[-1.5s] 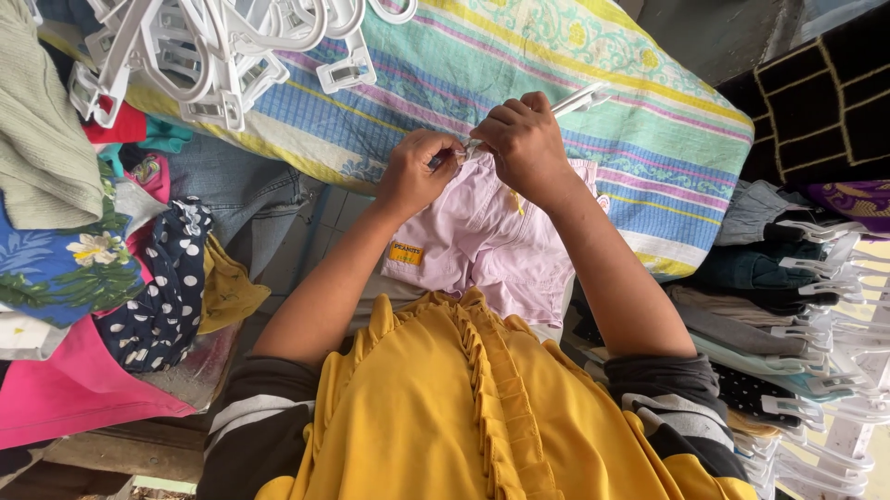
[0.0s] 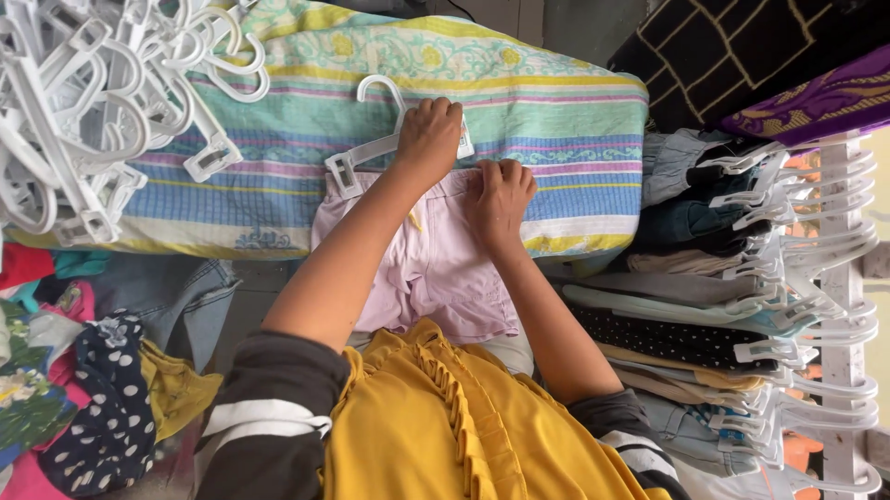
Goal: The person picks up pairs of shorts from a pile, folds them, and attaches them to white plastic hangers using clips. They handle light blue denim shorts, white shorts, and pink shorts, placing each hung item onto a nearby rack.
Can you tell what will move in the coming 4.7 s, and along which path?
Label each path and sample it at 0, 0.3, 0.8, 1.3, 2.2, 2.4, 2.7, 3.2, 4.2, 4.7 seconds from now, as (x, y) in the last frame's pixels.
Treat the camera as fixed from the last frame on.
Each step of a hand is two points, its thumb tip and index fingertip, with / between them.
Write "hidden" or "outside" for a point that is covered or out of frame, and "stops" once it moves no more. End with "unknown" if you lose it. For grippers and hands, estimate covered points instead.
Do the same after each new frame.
pink shorts with yellow drawstring: (434, 253) (437, 252) (437, 253) (441, 254) (436, 264) (432, 266) (421, 260) (422, 262) (410, 279) (413, 283)
white plastic clip hanger: (392, 142) (396, 140) (392, 146) (389, 156) (399, 168) (399, 167) (420, 169) (428, 176) (444, 181) (447, 189)
left hand: (455, 133)/(453, 118) (459, 122)/(454, 121) (455, 120)/(463, 110) (443, 124)/(467, 110) (465, 146)/(480, 137) (449, 150)/(476, 116) (326, 184)/(321, 165) (340, 202)/(340, 197) (351, 216)/(351, 207) (359, 225)/(359, 219)
right hand: (477, 175)/(481, 166) (478, 177)/(479, 164) (485, 176)/(485, 168) (495, 174)/(489, 166) (495, 166)/(488, 164) (499, 166)/(492, 159) (503, 173)/(496, 166) (514, 183)/(510, 168) (374, 190)/(365, 175) (369, 199)/(366, 192)

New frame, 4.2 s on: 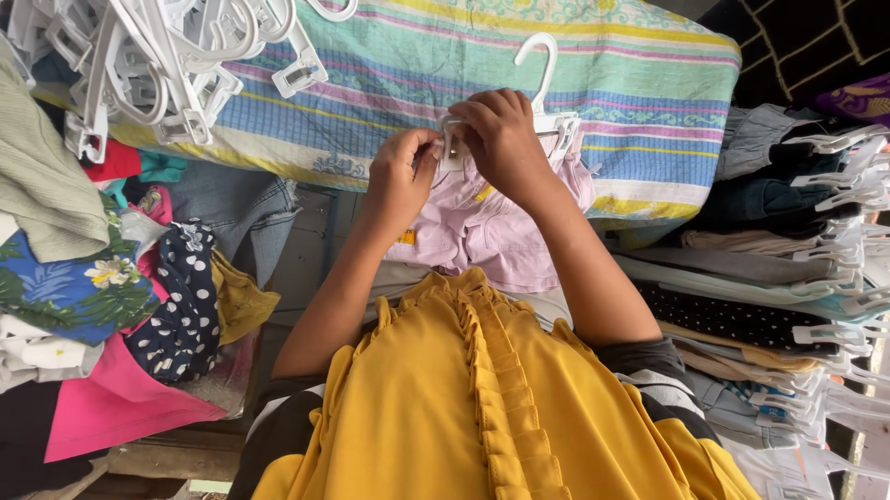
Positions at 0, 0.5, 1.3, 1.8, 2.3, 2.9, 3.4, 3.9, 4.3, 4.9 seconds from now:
pink shorts with yellow drawstring: (484, 219) (490, 222) (494, 223) (492, 213) (493, 215) (500, 145) (506, 147) (499, 140) stops
white plastic clip hanger: (534, 122) (540, 130) (551, 135) (506, 131) (521, 150) (503, 190) (499, 199) (491, 202) stops
left hand: (435, 148)/(436, 140) (446, 157)/(445, 152) (443, 147)/(443, 143) (425, 144)/(424, 137) (431, 159)/(426, 136) (406, 163)/(412, 180) (405, 174)/(416, 190) (530, 178)/(530, 176) (529, 177)/(528, 185) (524, 175)/(523, 181)
right hand: (460, 125)/(455, 108) (460, 131)/(457, 124) (463, 131)/(463, 126) (566, 123)/(552, 96) (572, 178)/(578, 145) (567, 185)/(570, 185) (564, 215)/(576, 205) (560, 206)/(552, 212) (561, 203)/(555, 210) (553, 206)/(552, 212)

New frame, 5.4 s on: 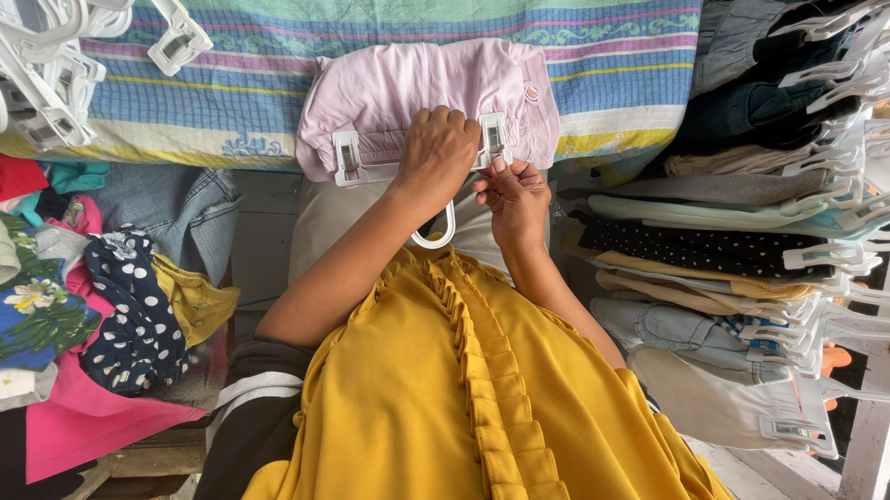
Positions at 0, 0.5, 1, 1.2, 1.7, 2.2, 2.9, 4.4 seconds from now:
pink shorts with yellow drawstring: (424, 97) (430, 100) (428, 98) (424, 97) (410, 100) (417, 102) (419, 98) (518, 198)
white plastic clip hanger: (423, 168) (452, 163) (459, 147) (469, 141) (458, 149) (475, 143) (461, 145) (653, 166)
left hand: (463, 135)/(462, 141) (419, 138)/(415, 131) (349, 132)/(349, 157) (375, 133)/(370, 145) (380, 142)/(381, 154) (393, 154)/(388, 167) (380, 150)/(380, 156) (409, 203)/(414, 190)
right hand: (499, 161)/(500, 168) (512, 159)/(512, 164) (541, 134)/(538, 139) (549, 123)/(544, 128) (433, 192)/(424, 189) (431, 180)/(424, 190) (455, 201)/(433, 197) (691, 203)/(700, 199)

